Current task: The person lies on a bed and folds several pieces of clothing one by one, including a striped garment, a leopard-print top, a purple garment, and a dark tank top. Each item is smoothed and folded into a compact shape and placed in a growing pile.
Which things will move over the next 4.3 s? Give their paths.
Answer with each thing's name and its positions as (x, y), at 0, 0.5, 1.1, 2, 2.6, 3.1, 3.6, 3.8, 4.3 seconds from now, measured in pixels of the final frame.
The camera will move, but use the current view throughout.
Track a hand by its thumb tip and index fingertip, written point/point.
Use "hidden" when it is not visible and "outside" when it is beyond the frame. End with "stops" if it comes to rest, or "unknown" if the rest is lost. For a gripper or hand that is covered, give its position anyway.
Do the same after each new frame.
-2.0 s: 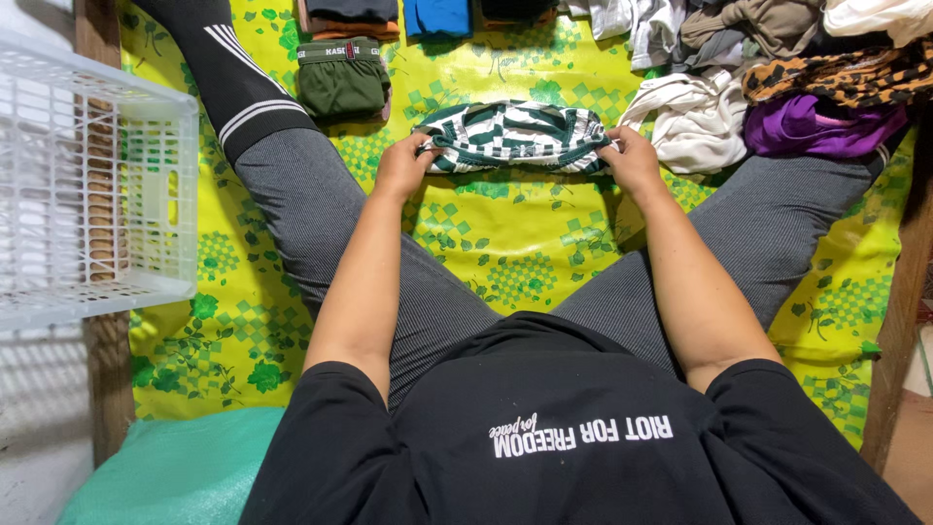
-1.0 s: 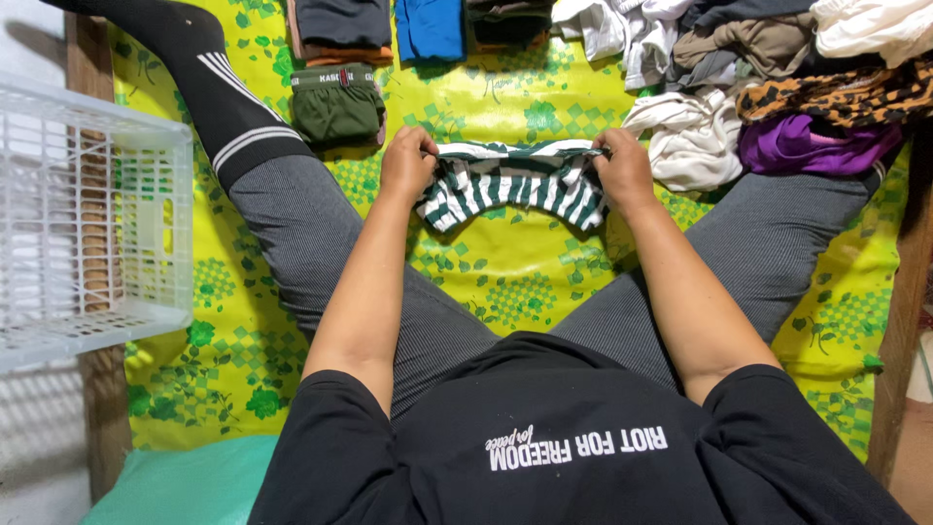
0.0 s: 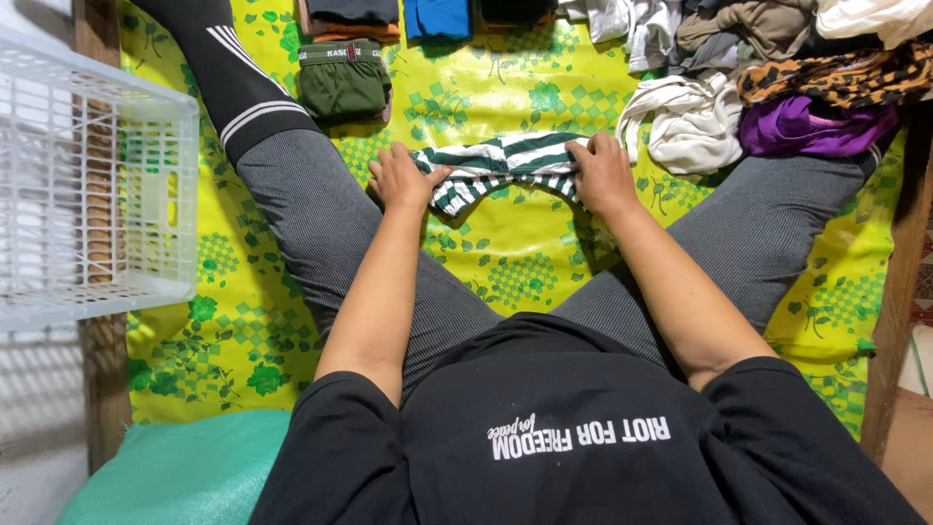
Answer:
green and white striped garment: (504, 162) (537, 164) (567, 159) (547, 156) (520, 157) (513, 159) (514, 154) stops
left hand: (450, 174)/(406, 155) (452, 175)/(426, 159) (523, 133)/(515, 110) (536, 169)/(550, 145) (504, 161)/(477, 118) (503, 152)/(477, 136) (503, 158)/(487, 162) (487, 145)/(496, 152) (486, 138)/(487, 129)
right hand: (583, 174)/(568, 149) (512, 174)/(488, 145) (509, 210)/(500, 181) (584, 154)/(615, 158) (543, 148)/(554, 128) (515, 177)/(528, 144) (500, 200)/(513, 151) (524, 180)/(522, 138) (523, 159)/(525, 133)

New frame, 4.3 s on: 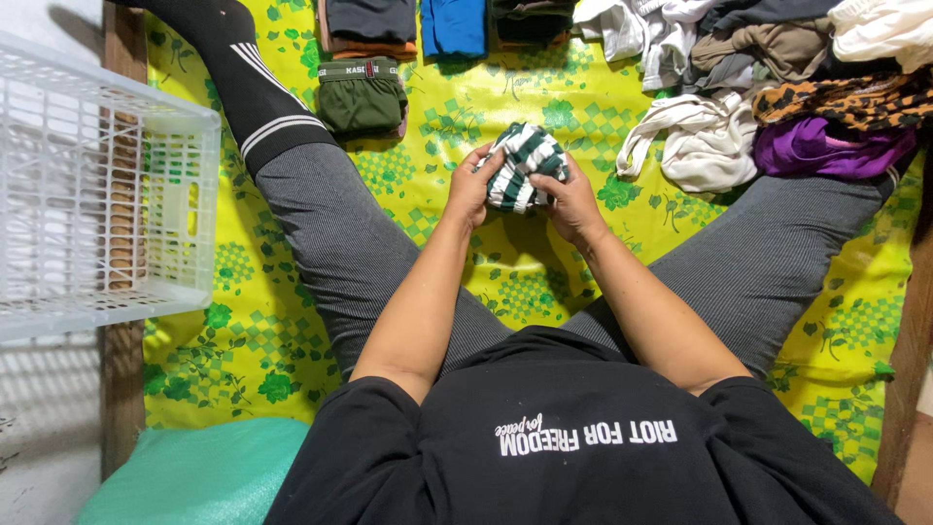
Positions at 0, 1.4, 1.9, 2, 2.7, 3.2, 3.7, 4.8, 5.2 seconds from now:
green and white striped garment: (525, 166) (445, 99) (439, 98) (443, 96) (457, 85) stops
leopard-print top: (843, 102) (843, 102) (843, 102) (843, 102) (906, 111) (890, 95) (670, 122) (535, 170) (564, 139)
purple garment: (830, 150) (830, 150) (830, 150) (830, 150) (830, 150) (830, 150) (787, 129) (795, 114) (795, 114)
left hand: (500, 154)/(501, 145) (439, 130)/(432, 117) (446, 135)/(439, 121) (459, 139)/(450, 123) (767, 171)/(777, 136) (819, 123)/(808, 107) (642, 117)/(639, 123) (452, 172)/(455, 142) (464, 119)/(466, 89)
right hand: (537, 176)/(539, 151) (458, 111)/(485, 78) (484, 143)/(485, 99) (516, 140)/(518, 110) outside outside (619, 199)/(613, 178) (631, 140)/(621, 126) (723, 118)/(703, 94)

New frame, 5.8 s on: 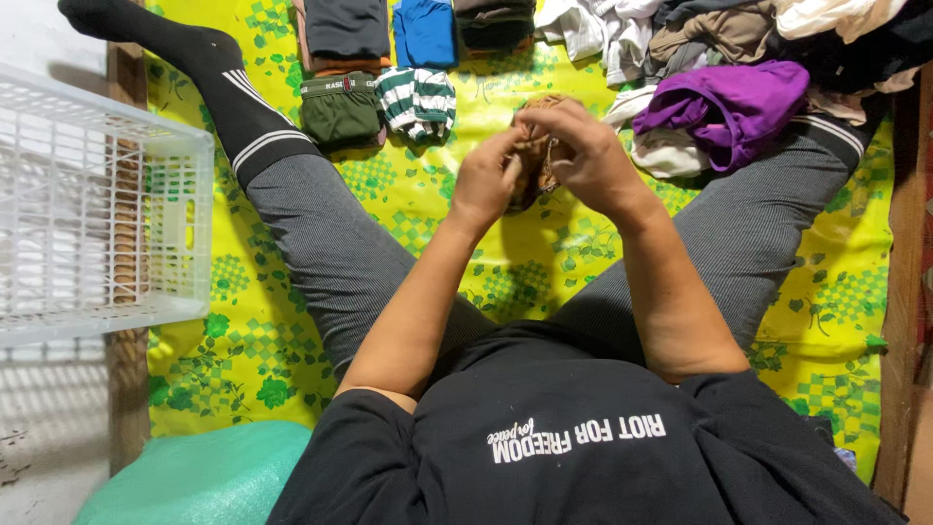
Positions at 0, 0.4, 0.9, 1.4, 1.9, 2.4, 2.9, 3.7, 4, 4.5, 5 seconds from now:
leopard-print top: (535, 153) (512, 136) (520, 153) (515, 195) (508, 202) (512, 210) (525, 218) (543, 213) (540, 212) (532, 215) (530, 214)
left hand: (522, 156)/(523, 124) (413, 102)/(395, 58) (404, 125)/(422, 119) (450, 235)/(448, 210) (445, 219)/(433, 208) (389, 142)/(365, 91) (377, 128)/(355, 89) (388, 30)/outside (398, 27)/outside (470, 42)/outside (546, 46)/outside
right hand: (558, 159)/(526, 120) (640, 130)/(633, 91) (645, 102)/(645, 69) (588, 237)/(587, 219) (541, 215)/(545, 195) (547, 188)/(559, 199) (560, 193)/(574, 211) (578, 184)/(586, 201) (575, 181)/(581, 199) (563, 185)/(571, 204) (560, 186)/(566, 204)

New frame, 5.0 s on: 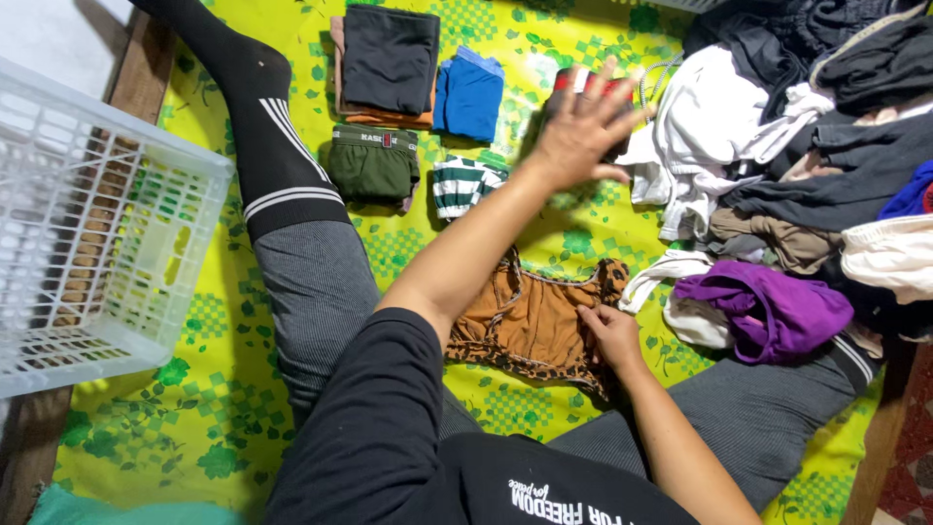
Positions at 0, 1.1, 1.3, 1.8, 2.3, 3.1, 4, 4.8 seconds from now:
leopard-print top: (539, 324) (538, 323) (530, 318) (525, 302) (525, 309) (530, 311) (530, 319) (535, 318)
left hand: (611, 177)/(631, 104) (479, 212)/(495, 162) (503, 212)/(499, 162) (488, 324)/(472, 297) (489, 311)/(478, 295) (484, 308)/(482, 303) (506, 324)/(494, 305) (488, 301)/(500, 304)
right hand: (581, 310)/(582, 330) (581, 306)/(585, 327) (577, 306)/(582, 326) (566, 304)/(574, 303) (552, 300)/(552, 291) (520, 236)/(518, 239) (510, 260)/(508, 234) (517, 257)/(512, 234)

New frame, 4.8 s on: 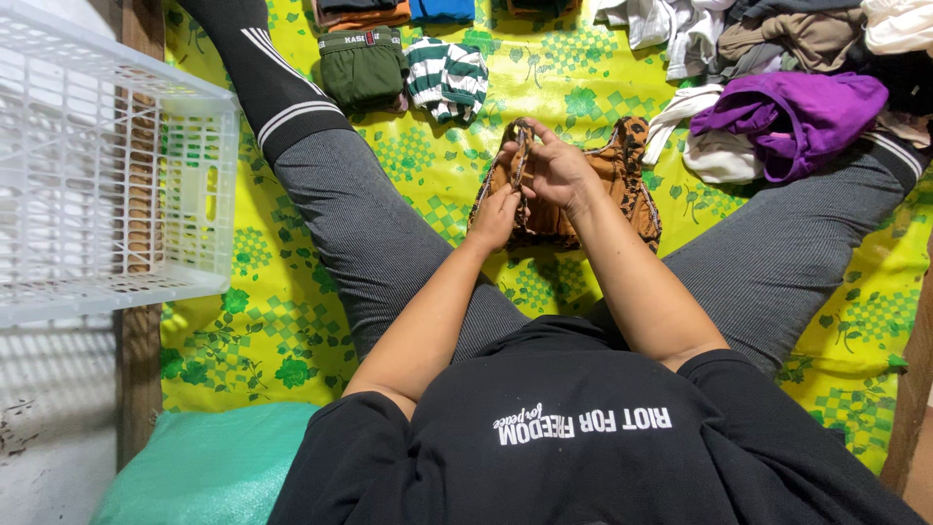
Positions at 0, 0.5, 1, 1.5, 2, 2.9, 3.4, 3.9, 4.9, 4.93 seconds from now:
left hand: (516, 192)/(529, 194) (522, 198)/(522, 209) (521, 205)/(503, 192) (518, 199)/(499, 184) (612, 246)/(626, 206) (604, 267)/(623, 222) (603, 270)/(619, 223) (595, 233)/(600, 192) (521, 118)/(511, 112) (520, 120)/(510, 113)
right hand: (534, 139)/(526, 119) (530, 127)/(530, 109) (515, 125)/(514, 101) (534, 175)/(517, 159) (639, 125)/(646, 125) (650, 115)/(650, 94) (641, 123)/(652, 99) (634, 139)/(630, 124) (647, 125)/(653, 114) (648, 125)/(653, 114)

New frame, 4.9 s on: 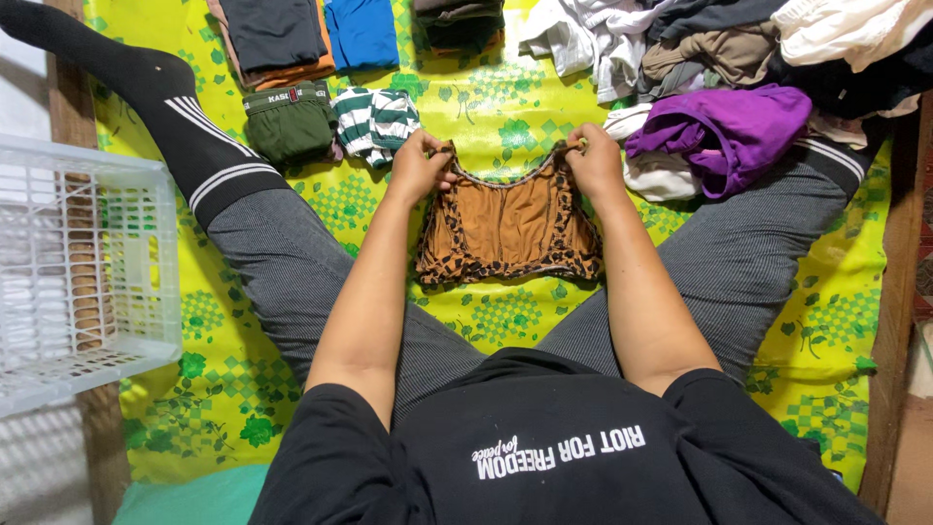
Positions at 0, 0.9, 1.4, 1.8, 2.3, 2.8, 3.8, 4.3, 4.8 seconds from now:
leopard-print top: (509, 223) (500, 209) (501, 214) (501, 212) (498, 206) (501, 205) (503, 222) (527, 218) (535, 216)
left hand: (448, 158)/(438, 152) (439, 196)/(436, 187) (440, 195)/(436, 155) (426, 196)/(427, 179) (439, 204)/(431, 199) (473, 235)/(462, 188) (454, 213)/(418, 204) (462, 210)/(440, 196) (501, 194)/(485, 185)
right hand: (570, 153)/(573, 143) (554, 191)/(556, 182) (561, 193)/(552, 157) (581, 185)/(573, 169) (560, 195)/(566, 187) (549, 201)/(541, 178) (499, 217)/(485, 199) (488, 232)/(474, 209) (555, 183)/(545, 169)

